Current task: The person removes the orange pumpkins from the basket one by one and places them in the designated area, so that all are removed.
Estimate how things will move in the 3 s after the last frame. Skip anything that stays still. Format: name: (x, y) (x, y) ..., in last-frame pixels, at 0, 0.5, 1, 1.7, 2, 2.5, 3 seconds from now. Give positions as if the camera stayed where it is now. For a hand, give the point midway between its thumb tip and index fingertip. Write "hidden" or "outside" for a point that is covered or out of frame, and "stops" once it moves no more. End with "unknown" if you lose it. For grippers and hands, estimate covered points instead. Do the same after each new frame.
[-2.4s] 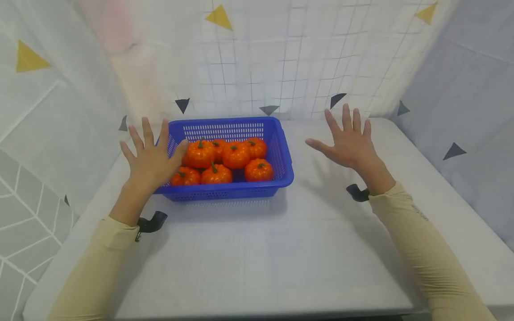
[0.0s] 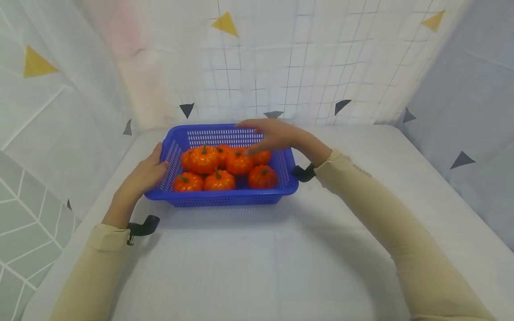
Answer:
small orange pumpkin: (239, 161) (239, 161) (239, 161) (238, 161) (237, 158) (243, 151) (254, 141)
right hand: (245, 141) (241, 149) (239, 158) (237, 161) (238, 159) (242, 152) (255, 141)

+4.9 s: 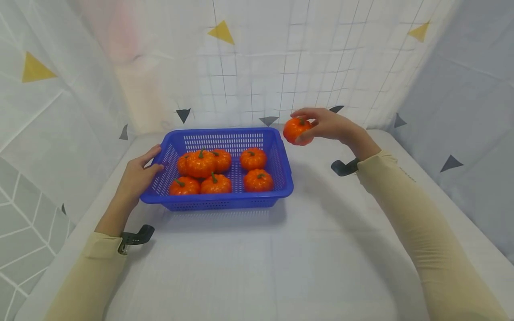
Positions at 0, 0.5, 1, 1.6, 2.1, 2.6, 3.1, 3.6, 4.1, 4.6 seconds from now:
small orange pumpkin: (298, 131) (304, 132) (305, 137) (304, 143) (307, 148) stops
right hand: (300, 129) (306, 130) (306, 135) (305, 141) (309, 145) (309, 147) (308, 148) (308, 148) (310, 141) (299, 127)

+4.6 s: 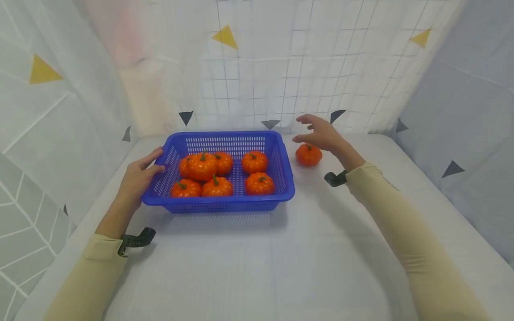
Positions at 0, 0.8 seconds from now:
right hand: (301, 130) (265, 127)

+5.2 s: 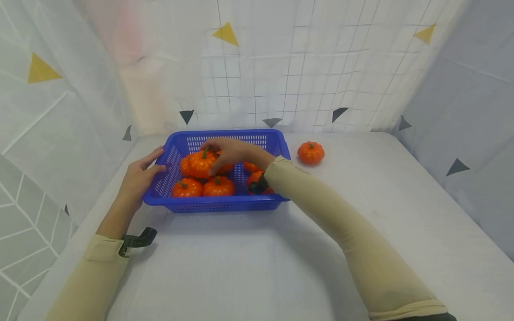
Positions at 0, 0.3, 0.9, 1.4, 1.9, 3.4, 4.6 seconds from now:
small orange pumpkin: (204, 165) (205, 163) (206, 163) (209, 154) (214, 151) (232, 142) (247, 135)
right hand: (208, 163) (209, 161) (210, 160) (214, 151) (219, 148) (238, 140) (253, 134)

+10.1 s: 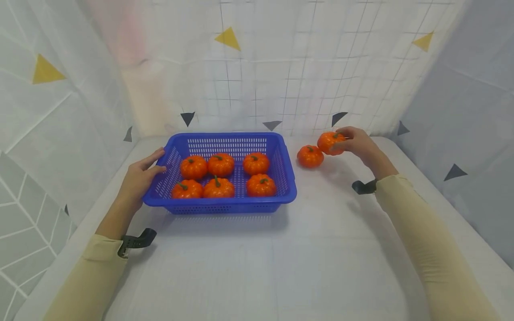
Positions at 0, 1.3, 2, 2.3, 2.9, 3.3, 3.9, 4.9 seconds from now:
small orange pumpkin: (332, 143) (336, 151) (336, 156) stops
right hand: (338, 139) (343, 148) (343, 153) (343, 153) (344, 154) (346, 153) (351, 142) (328, 127)

